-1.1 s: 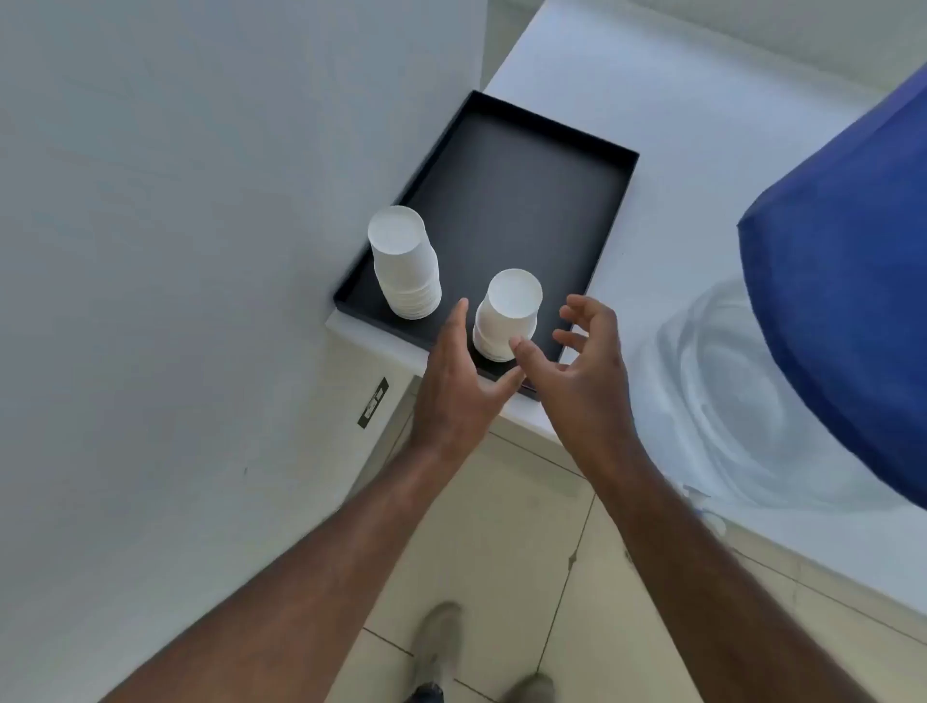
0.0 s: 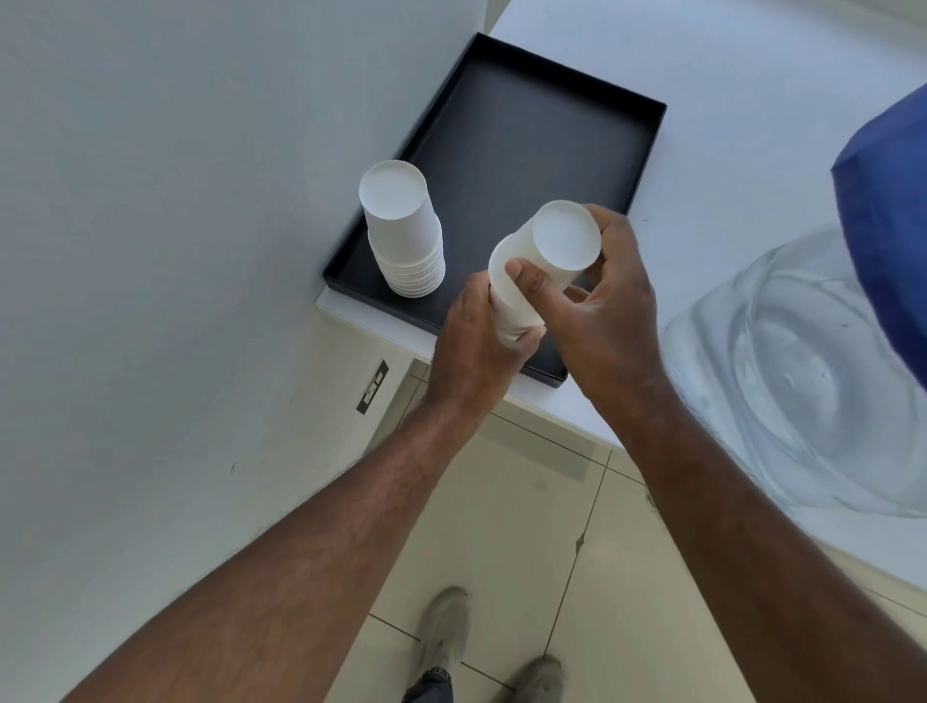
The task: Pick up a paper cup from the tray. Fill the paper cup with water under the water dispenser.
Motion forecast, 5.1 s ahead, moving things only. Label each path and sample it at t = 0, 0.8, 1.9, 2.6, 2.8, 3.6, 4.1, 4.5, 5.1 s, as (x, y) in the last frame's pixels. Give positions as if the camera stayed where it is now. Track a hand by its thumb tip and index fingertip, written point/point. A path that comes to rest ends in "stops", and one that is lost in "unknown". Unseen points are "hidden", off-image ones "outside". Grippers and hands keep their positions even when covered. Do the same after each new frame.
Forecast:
white paper cup: (547, 252) (690, 591) (722, 552) (709, 532) (709, 534) (715, 535) stops
white and blue dispenser tap lever: (765, 538) (765, 538) (768, 555) (778, 550) (782, 551) (786, 551) (783, 550) (787, 552) (795, 558)
left hand: (548, 326)/(502, 286) (689, 573)/(656, 522) (744, 577)/(774, 524) (778, 528)/(769, 526) (781, 529)/(777, 524) (783, 529)/(781, 516) (779, 529)/(776, 513) (783, 533)/(780, 515) (777, 545)/(783, 523)
right hand: (520, 260)/(572, 216) (697, 646)/(698, 582) (685, 559)/(725, 535) (671, 544)/(719, 517) (672, 548)/(722, 519) (683, 545)/(732, 520) stops

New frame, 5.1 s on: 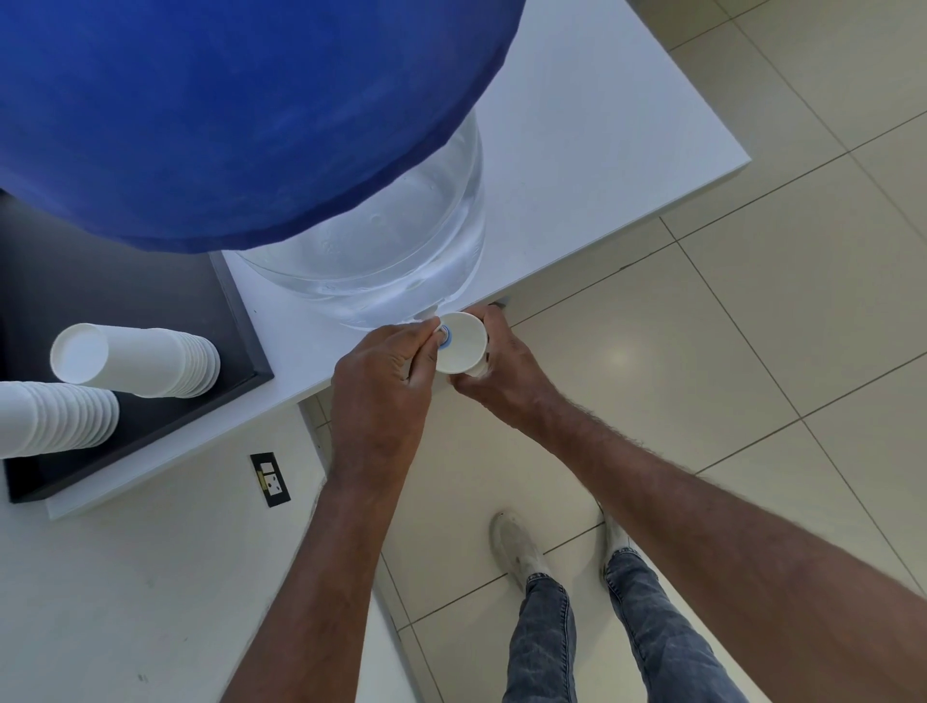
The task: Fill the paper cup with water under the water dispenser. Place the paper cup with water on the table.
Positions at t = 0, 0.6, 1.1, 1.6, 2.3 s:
white paper cup: (461, 345) (476, 349) (605, 324) (700, 83) (615, 32)
white and blue dispenser tap lever: (440, 335) (445, 338) (452, 327) (459, 315) hidden
left hand: (431, 337)/(431, 316) (445, 368)/(441, 350) (531, 344)/(526, 312) (607, 161)/(579, 128) (552, 109)/(513, 72)
right hand: (448, 375)/(458, 322) (463, 379)/(476, 329) (593, 353)/(616, 293) (678, 123)/(705, 59) (606, 64)/(621, 8)

